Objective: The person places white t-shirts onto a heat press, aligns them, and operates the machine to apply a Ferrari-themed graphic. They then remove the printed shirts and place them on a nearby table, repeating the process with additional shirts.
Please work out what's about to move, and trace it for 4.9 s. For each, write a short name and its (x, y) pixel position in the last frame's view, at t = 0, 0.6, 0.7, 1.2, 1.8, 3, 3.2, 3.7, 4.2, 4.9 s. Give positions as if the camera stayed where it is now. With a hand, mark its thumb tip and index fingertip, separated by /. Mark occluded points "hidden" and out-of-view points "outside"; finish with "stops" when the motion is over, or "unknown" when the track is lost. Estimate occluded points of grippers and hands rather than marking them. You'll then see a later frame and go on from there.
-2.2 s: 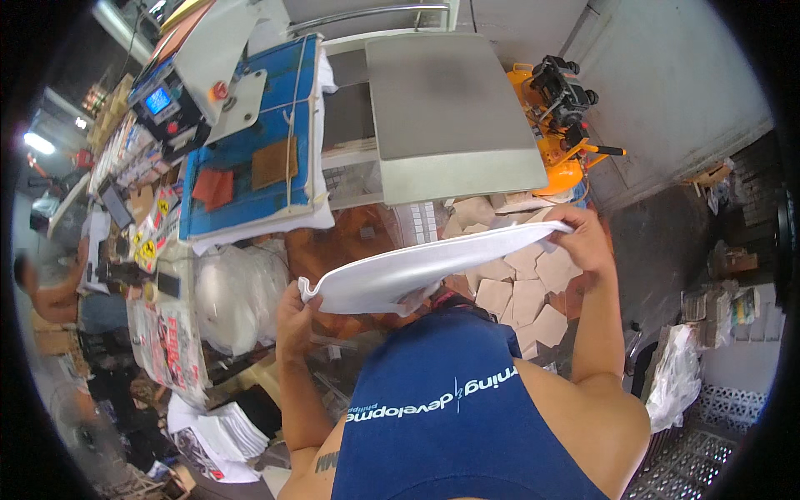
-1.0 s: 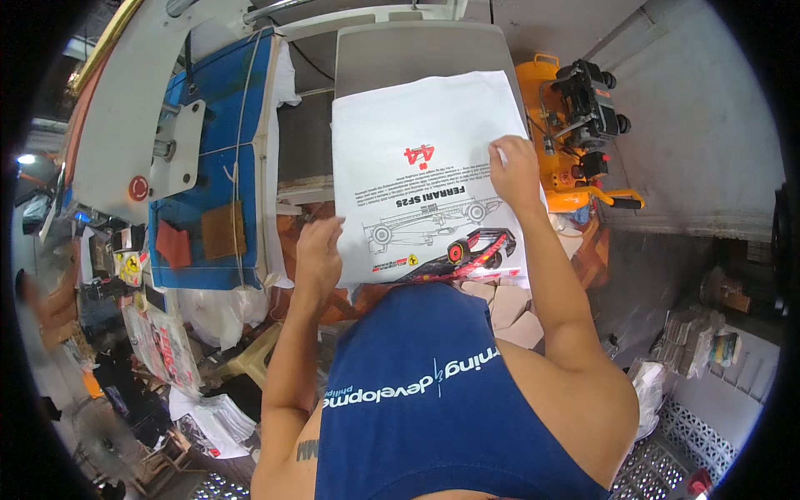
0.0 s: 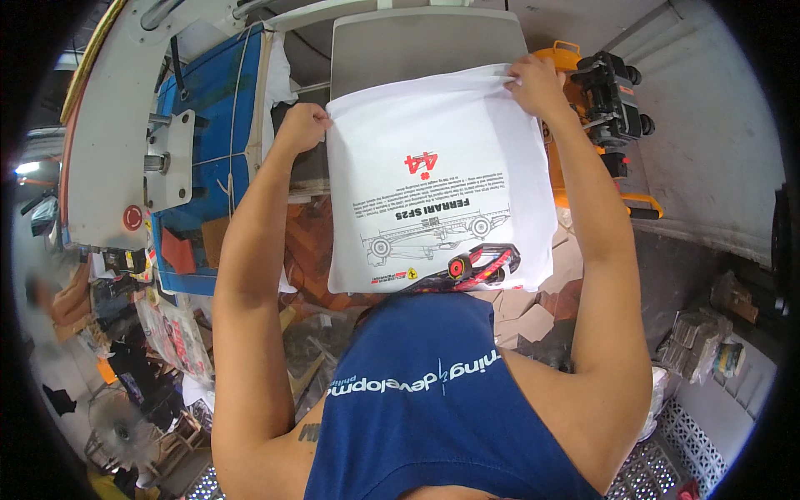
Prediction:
white t-shirt with Ferrari race car print: (435, 194) (434, 157) (431, 155) (432, 147) (383, 169) stops
white t-shirt with Scuderia Ferrari logo: (278, 94) (278, 94) (278, 94) (278, 94) (278, 94) (273, 152) (267, 158) (258, 176) (181, 48) (282, 149)
blue and white sliding heat press head: (170, 162) (170, 162) (170, 162) (167, 161) (208, 176) (463, 68) (452, 79) (413, 96) stops
left hand: (327, 122)/(324, 121) (323, 76)/(318, 59) (241, 158)/(238, 135) (142, 254)/(133, 238) (196, 269)/(163, 254) (188, 265)/(199, 259) (188, 261)/(197, 256) (181, 284)/(185, 281) (70, 166)/(72, 152) (178, 116)/(181, 113)
right hand: (511, 86)/(511, 76) (492, 67)/(498, 50) (495, 118)/(497, 102) (446, 234)/(454, 194) (301, 312)/(290, 307) (499, 182)/(610, 162) (498, 195)/(615, 171) (315, 255)/(329, 253) outside (310, 65)/(320, 65)

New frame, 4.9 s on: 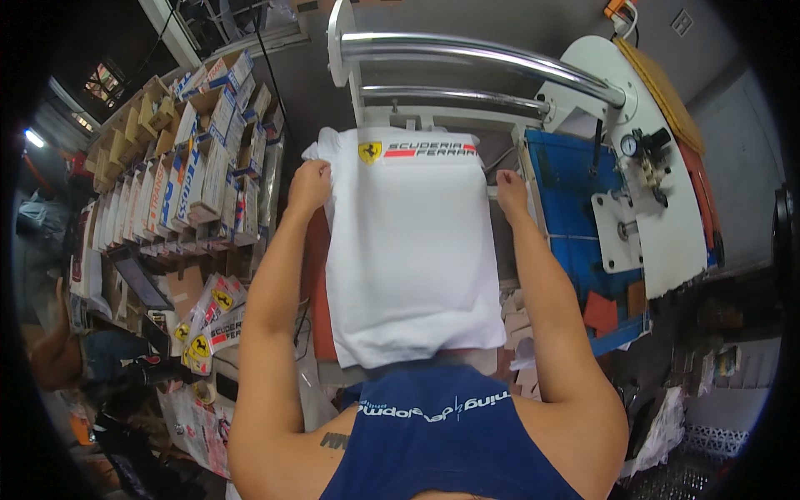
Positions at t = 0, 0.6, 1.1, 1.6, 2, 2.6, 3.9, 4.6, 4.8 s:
white t-shirt with Scuderia Ferrari logo: (410, 244) (426, 210) (422, 229) (425, 221) (423, 216) (423, 207) stops
small black DC logo transfer label: hidden hidden hidden hidden hidden hidden (198, 133) (325, 246) (387, 295)
left hand: (328, 173)/(325, 170) (343, 111)/(339, 112) (405, 130)/(393, 133) (408, 121)/(404, 112) (341, 237)/(334, 236) (353, 271)/(347, 264) (205, 165)/(209, 153) (303, 263)/(315, 239) (364, 311)/(377, 293)
right hand: (498, 175)/(498, 176) (509, 126)/(515, 128) (457, 146)/(469, 140) (498, 154)/(501, 161) (499, 270)/(486, 283) (515, 263)/(529, 264) (483, 352)/(486, 346) (418, 328)/(420, 321) (412, 305)/(411, 304)

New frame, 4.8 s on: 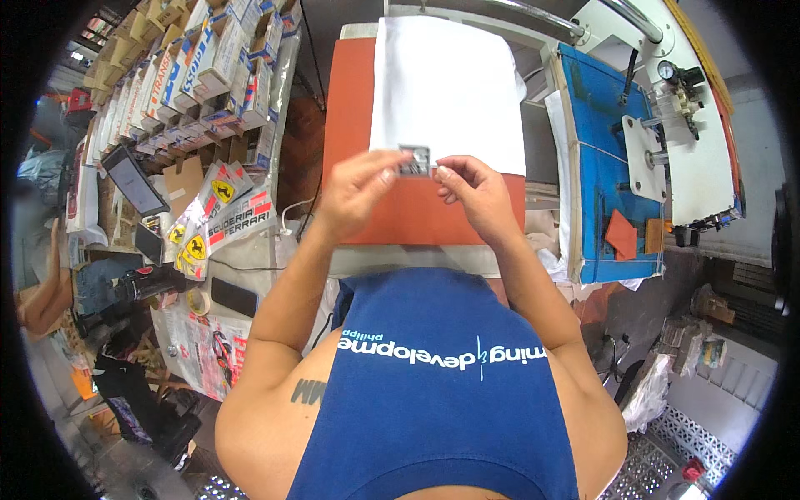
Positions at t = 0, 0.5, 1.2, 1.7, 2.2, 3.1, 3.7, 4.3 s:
white t-shirt with Scuderia Ferrari logo: (450, 94) (450, 94) (433, 90) (422, 94) stops
blue and white sliding heat press head: (644, 159) (644, 159) (644, 159) (644, 159) (644, 159) (644, 159) (644, 159) (657, 147)
small black DC logo transfer label: (414, 161) (420, 141) (427, 135) (399, 133) (394, 135) (395, 137) (395, 130) (395, 130)
left hand: (389, 174)/(404, 156) (360, 165)/(369, 154) (385, 160)/(380, 161) (359, 146)/(376, 140) (364, 146)/(383, 136) (362, 147)/(383, 137) (341, 124)/(359, 109) (328, 282)/(331, 280)
right hand: (440, 177)/(437, 178) (429, 140)/(431, 142) (432, 132)/(435, 135) (407, 132)/(412, 134) (405, 138)/(406, 129) (407, 140)/(406, 131) (477, 118)/(483, 113) (671, 211)/(684, 228)

